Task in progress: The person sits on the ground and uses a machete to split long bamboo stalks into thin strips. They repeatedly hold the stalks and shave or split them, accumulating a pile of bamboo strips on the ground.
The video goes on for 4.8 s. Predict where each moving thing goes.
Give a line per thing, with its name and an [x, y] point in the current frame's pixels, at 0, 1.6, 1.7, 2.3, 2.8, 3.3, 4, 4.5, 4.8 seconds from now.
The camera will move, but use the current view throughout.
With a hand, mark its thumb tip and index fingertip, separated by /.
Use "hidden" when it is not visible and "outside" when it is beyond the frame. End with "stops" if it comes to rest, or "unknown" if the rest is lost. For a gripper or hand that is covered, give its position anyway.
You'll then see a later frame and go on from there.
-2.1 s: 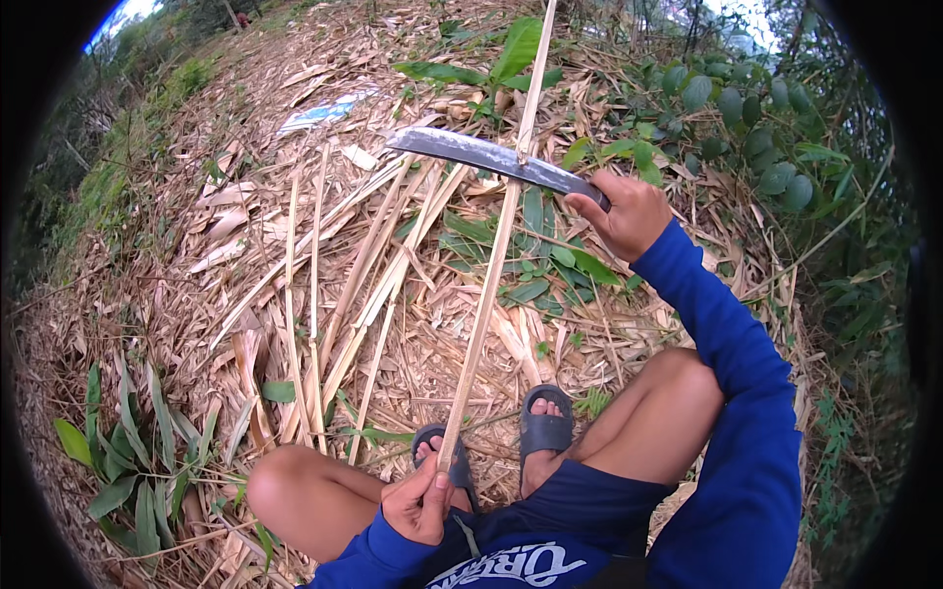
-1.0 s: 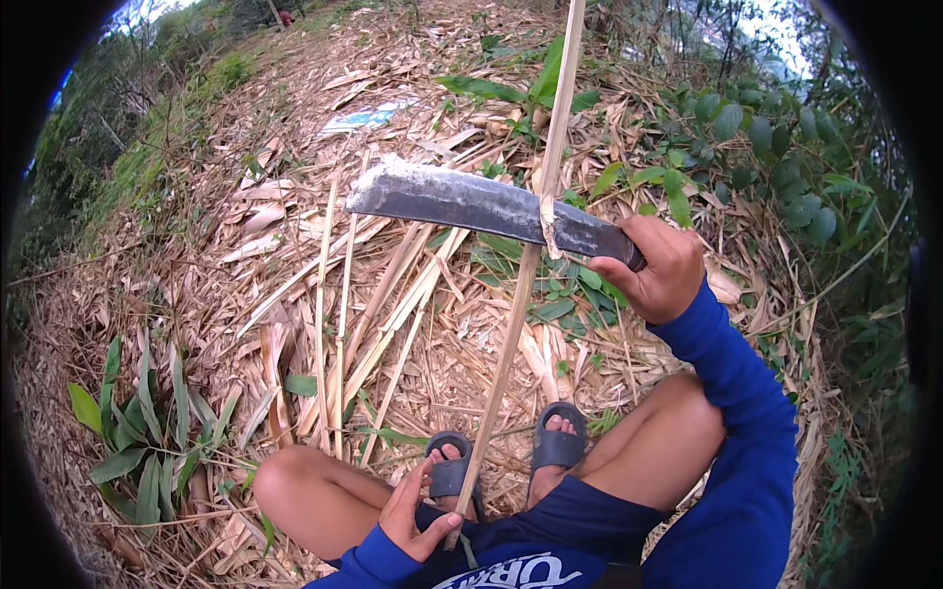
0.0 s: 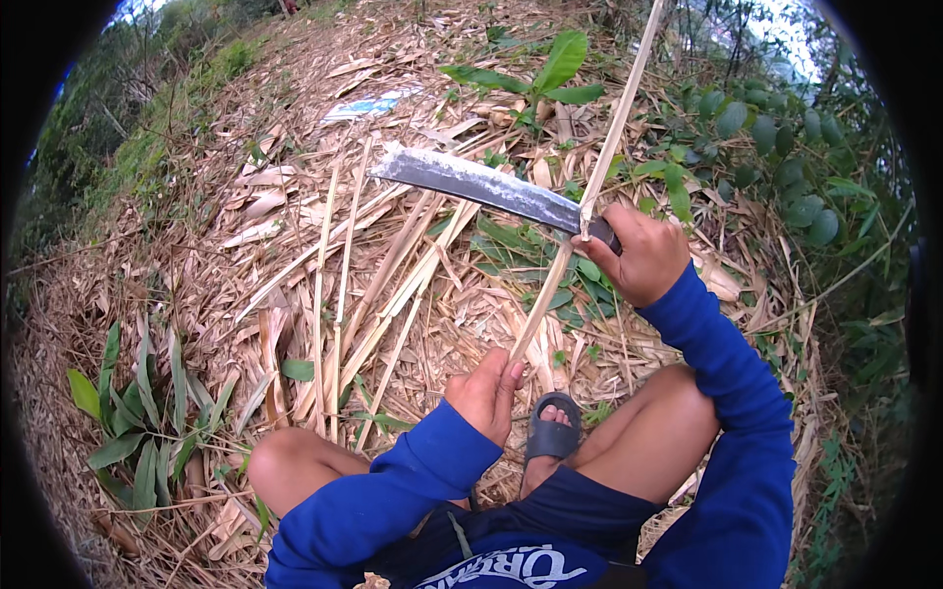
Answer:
machete: [498, 190] [460, 210] [450, 227] [482, 235] [523, 216] [573, 163] [664, 100] [466, 111] [496, 116]
long bamboo strip: [554, 280] [466, 310] [460, 327] [458, 390] [453, 400] [315, 318] [292, 174] [315, 271] [335, 283]
left hand: [515, 361]/[513, 381] [426, 438]/[430, 461] [413, 483]/[420, 503] outside outside [232, 580]/outside [298, 190]/[312, 192] [414, 236]/[436, 235] [482, 305]/[491, 303]
right hand: [580, 242]/[615, 232] [526, 235]/[562, 223] [519, 245]/[559, 232] [543, 249]/[577, 236] [565, 232]/[594, 228] [610, 190]/[636, 211] [637, 163]/[643, 170] [503, 228]/[510, 209] [524, 225]/[533, 205]

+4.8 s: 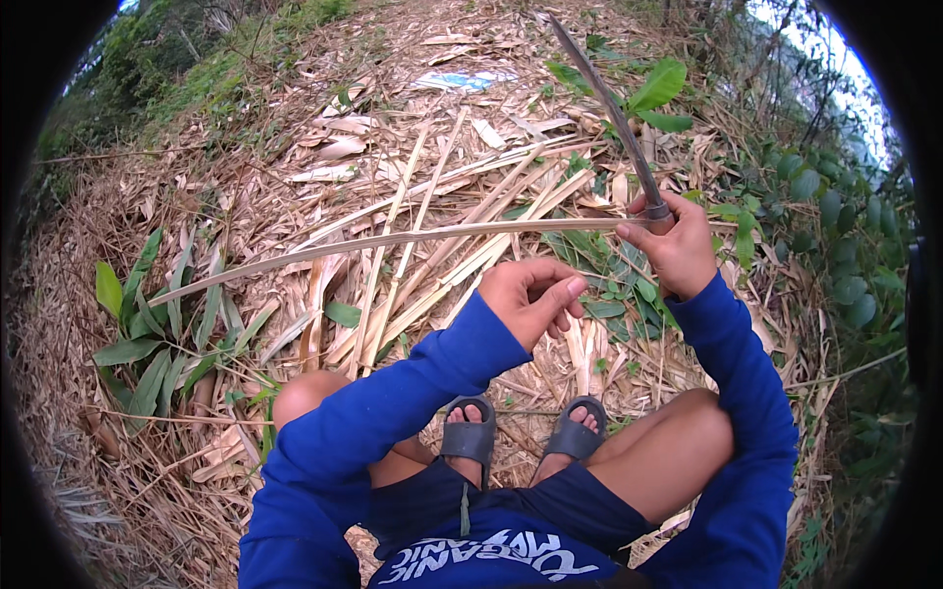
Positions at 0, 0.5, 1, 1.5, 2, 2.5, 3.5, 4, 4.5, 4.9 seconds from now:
machete: [619, 125] [674, 120] [511, 215] [494, 235] [497, 229] [644, 127] [537, 182] [583, 150] [513, 253] [512, 248]
long bamboo strip: [427, 234] [460, 237] [519, 284] [555, 277] [555, 273] [561, 305] [556, 294] [565, 305] [557, 293] [559, 285]
left hand: [576, 289]/[580, 291] [386, 259]/[387, 259] [507, 308]/[519, 315] [557, 281]/[572, 291] [558, 280]/[560, 304] [550, 327]/[552, 350] [554, 300]/[554, 324] [556, 317]/[556, 341] [553, 304]/[565, 309] [557, 295]/[561, 311]
right hand: [620, 229]/[631, 214] [663, 211]/[671, 190] [605, 273]/[623, 257] [591, 274]/[605, 254] [600, 264]/[610, 249] [672, 200]/[679, 198] [626, 239]/[634, 225] [641, 226]/[649, 216] [615, 290]/[625, 273] [617, 273]/[627, 257]

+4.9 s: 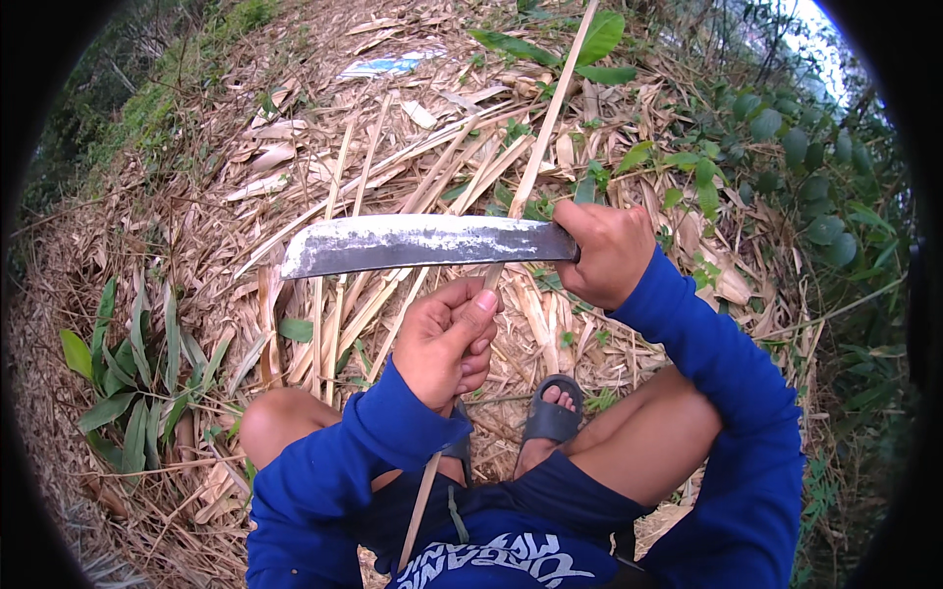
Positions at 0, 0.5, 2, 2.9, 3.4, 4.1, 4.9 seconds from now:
machete: [439, 241] [495, 152] [639, 71] [376, 321] [384, 288] [402, 252] [402, 279]
long bamboo strip: [491, 280] [477, 278] [447, 276] [445, 282] [451, 256] [456, 286] [449, 312]
left hand: [489, 292]/[498, 308] [472, 295]/[481, 310] [392, 437]/[400, 437] [445, 352]/[455, 363] [445, 346]/[445, 311] [445, 363]/[439, 320] [438, 389]/[431, 348]
right hand: [563, 250]/[572, 231] [587, 216]/[596, 210] [635, 136]/[641, 138] [474, 341]/[520, 302] [492, 299]/[538, 271] [488, 286]/[536, 260] [495, 293]/[543, 266]

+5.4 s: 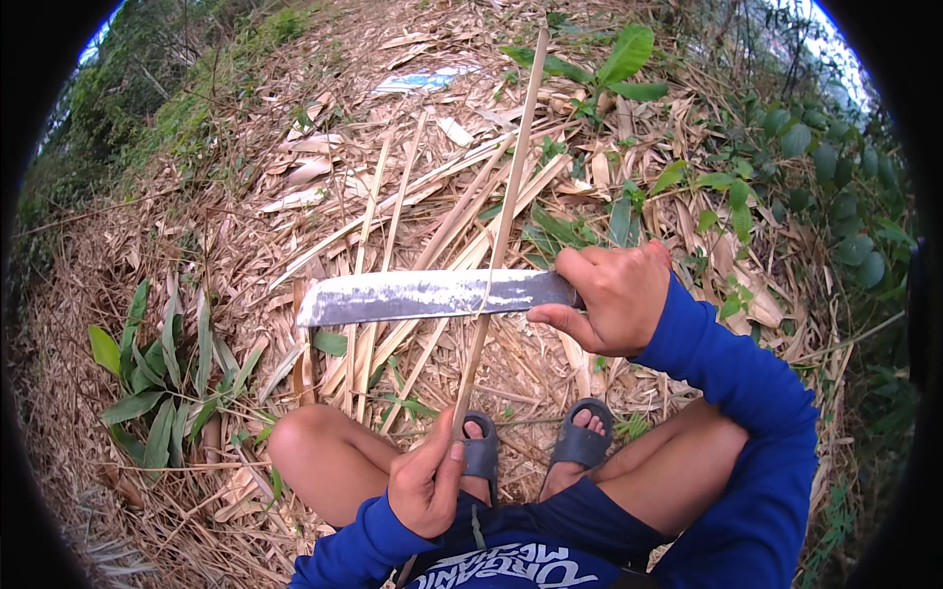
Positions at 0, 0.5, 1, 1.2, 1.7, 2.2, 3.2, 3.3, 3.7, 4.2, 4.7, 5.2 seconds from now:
machete: [442, 293] [570, 125] [551, 128] [446, 333] [458, 274] [428, 366] [509, 189] [480, 257] [504, 194] [607, 77] [459, 219] [505, 138]
long bamboo strip: [480, 331] [495, 346] [475, 341] [449, 361] [453, 339] [485, 333] [484, 347] [486, 347] [474, 355] [407, 345] [349, 259] [469, 217]
left hand: [451, 449]/[452, 404] [414, 524]/[420, 495] [408, 524]/[415, 497] [412, 513]/[413, 482] [418, 524]/[415, 494] [426, 522]/[423, 493] [424, 534]/[422, 508] [421, 536]/[419, 509] [412, 544]/[410, 520] [285, 454]/[297, 424] [330, 271]/[348, 234] [468, 238]/[467, 216]
right hand: [543, 306]/[591, 278] [631, 178]/[653, 203] [628, 210]/[643, 235] [541, 354]/[588, 326] [544, 301]/[588, 286] [522, 369]/[567, 332] [584, 231]/[616, 233] [572, 267]/[604, 258] [587, 231]/[620, 242] [625, 188]/[628, 179] [535, 337]/[525, 311] [523, 307]/[522, 272]

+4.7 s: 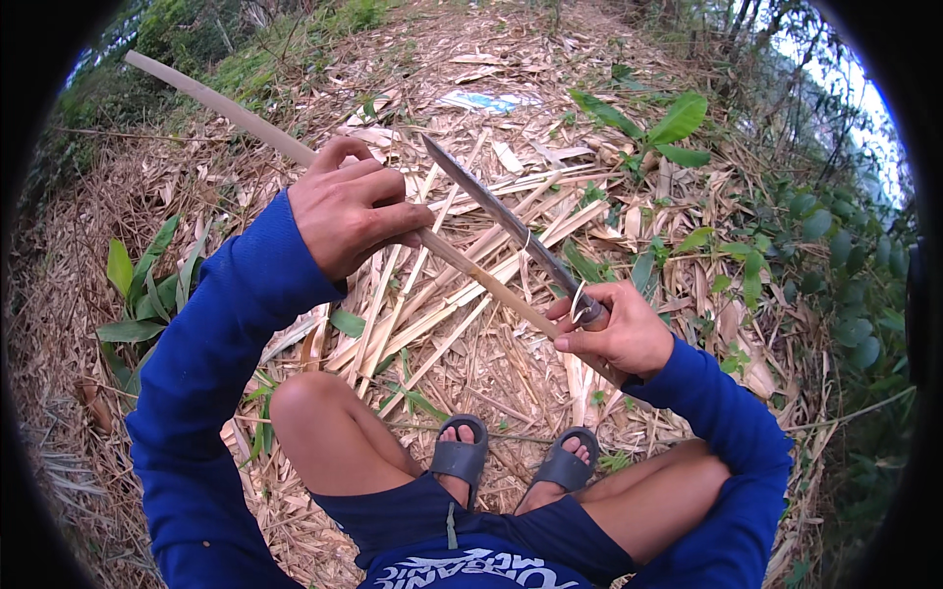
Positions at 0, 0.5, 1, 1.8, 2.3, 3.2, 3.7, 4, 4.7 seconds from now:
machete: [516, 228] [569, 171] [627, 217] [464, 291] [449, 282] [512, 258] [633, 175] [692, 168] [433, 336]
long bamboo strip: [420, 234] [526, 228] [416, 159] [533, 290] [522, 286] [509, 320] [509, 366] [444, 351] [508, 323]
left hand: [405, 237]/[432, 210] [523, 244]/[523, 227] [429, 136]/[453, 129] [506, 345]/[516, 362] [493, 341]/[514, 340] [427, 434]/[448, 407] [368, 533]/[389, 520] [383, 494]/[391, 465] [492, 375]/[505, 383]
right hand: [558, 343]/[553, 320] [554, 314]/[558, 285] [615, 286]/[600, 285] [545, 343]/[579, 326] [530, 337]/[571, 318] [583, 311]/[616, 302] [666, 239]/[671, 266] [696, 215]/[691, 251] [519, 380]/[557, 357]

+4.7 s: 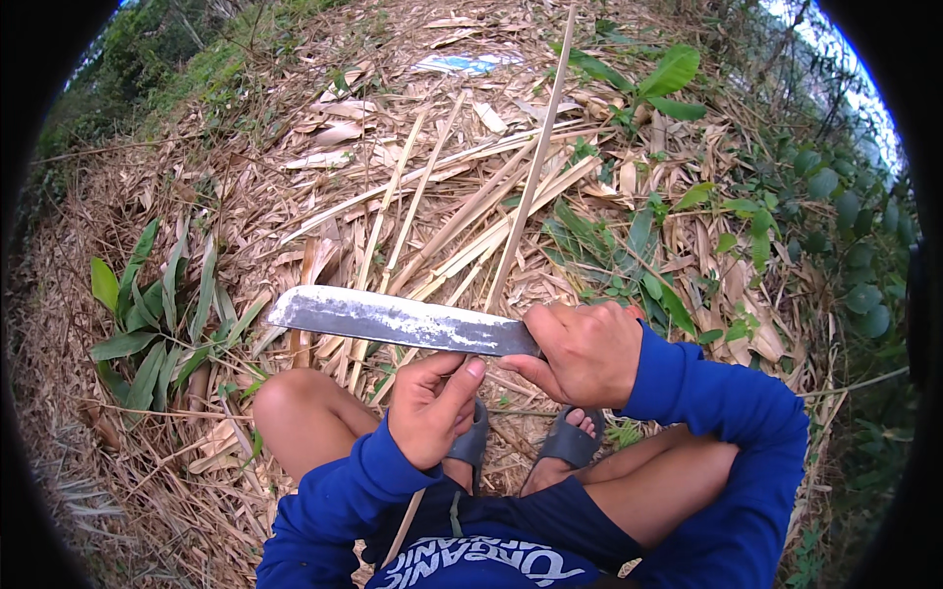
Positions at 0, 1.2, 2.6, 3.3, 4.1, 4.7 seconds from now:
machete: [410, 322] [420, 310] [466, 288] [605, 141] [421, 339] [430, 302]
long bamboo strip: [494, 302] [511, 290] [495, 333] [508, 362] [486, 304] [514, 281]
left hand: [479, 363]/[494, 370] [480, 383]/[486, 344] [424, 475]/[430, 438] [387, 538]/[395, 514] [468, 387]/[467, 376] [485, 383]/[478, 341]
right hand: [510, 366]/[552, 336] [533, 348]/[572, 322] [558, 313]/[600, 291] [663, 189]/[677, 208] [521, 370]/[557, 334] [533, 346]/[573, 314]

